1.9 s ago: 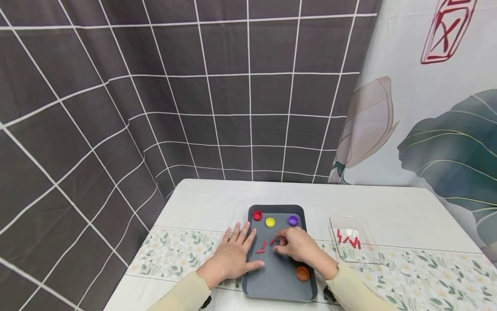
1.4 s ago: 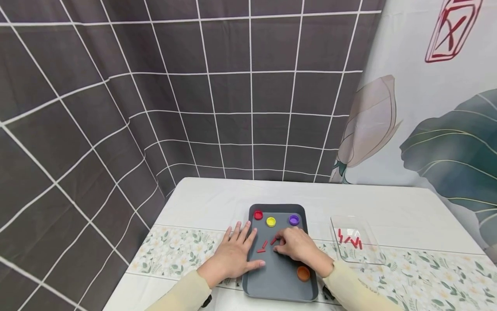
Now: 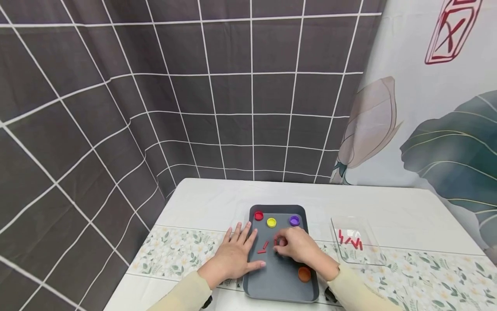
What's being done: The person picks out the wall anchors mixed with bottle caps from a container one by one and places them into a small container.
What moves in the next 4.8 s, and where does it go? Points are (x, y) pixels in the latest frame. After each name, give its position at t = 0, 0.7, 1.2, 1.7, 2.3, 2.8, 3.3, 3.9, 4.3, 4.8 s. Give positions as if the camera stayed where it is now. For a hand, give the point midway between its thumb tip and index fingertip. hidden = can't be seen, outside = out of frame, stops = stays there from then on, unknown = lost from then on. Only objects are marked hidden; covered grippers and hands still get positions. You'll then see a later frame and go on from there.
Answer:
red wall anchor: (275, 244) (313, 235) (342, 234) hidden hidden hidden (348, 258) stops
right hand: (278, 247) (315, 237) (346, 237) (356, 237) (325, 233) (304, 234) (287, 237) (274, 245) (270, 248) (268, 249)

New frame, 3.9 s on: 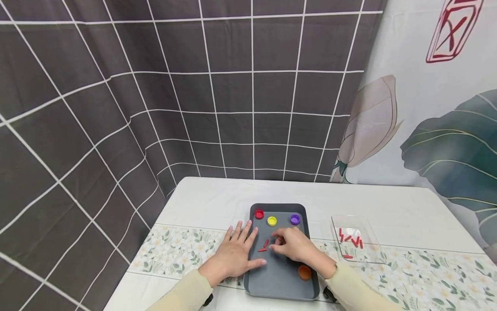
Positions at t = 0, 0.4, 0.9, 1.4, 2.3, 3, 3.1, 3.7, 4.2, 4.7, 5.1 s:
red wall anchor: (266, 244) (266, 244) (266, 244) (266, 244) (268, 246) (268, 246) (268, 246) (270, 246) (293, 237) (332, 233) (348, 234)
right hand: (274, 244) (270, 247) (268, 247) (269, 247) (272, 249) (270, 250) (269, 251) (273, 250) (296, 240) (336, 237) (353, 236)

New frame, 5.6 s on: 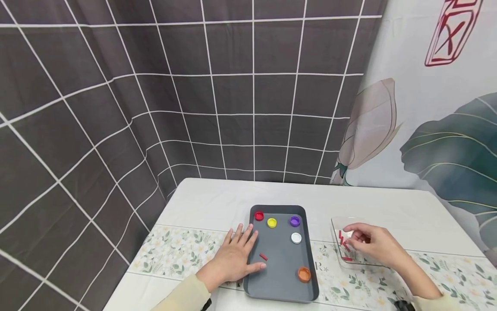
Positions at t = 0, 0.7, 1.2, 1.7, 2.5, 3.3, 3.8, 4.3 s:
right hand: (350, 238) (293, 250) (276, 258) (267, 259) stops

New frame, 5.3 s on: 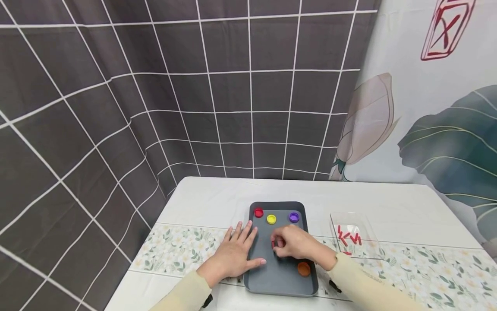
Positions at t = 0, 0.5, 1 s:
red wall anchor: (273, 245) (309, 233) (349, 230)
right hand: (278, 249) (314, 236) (355, 233)

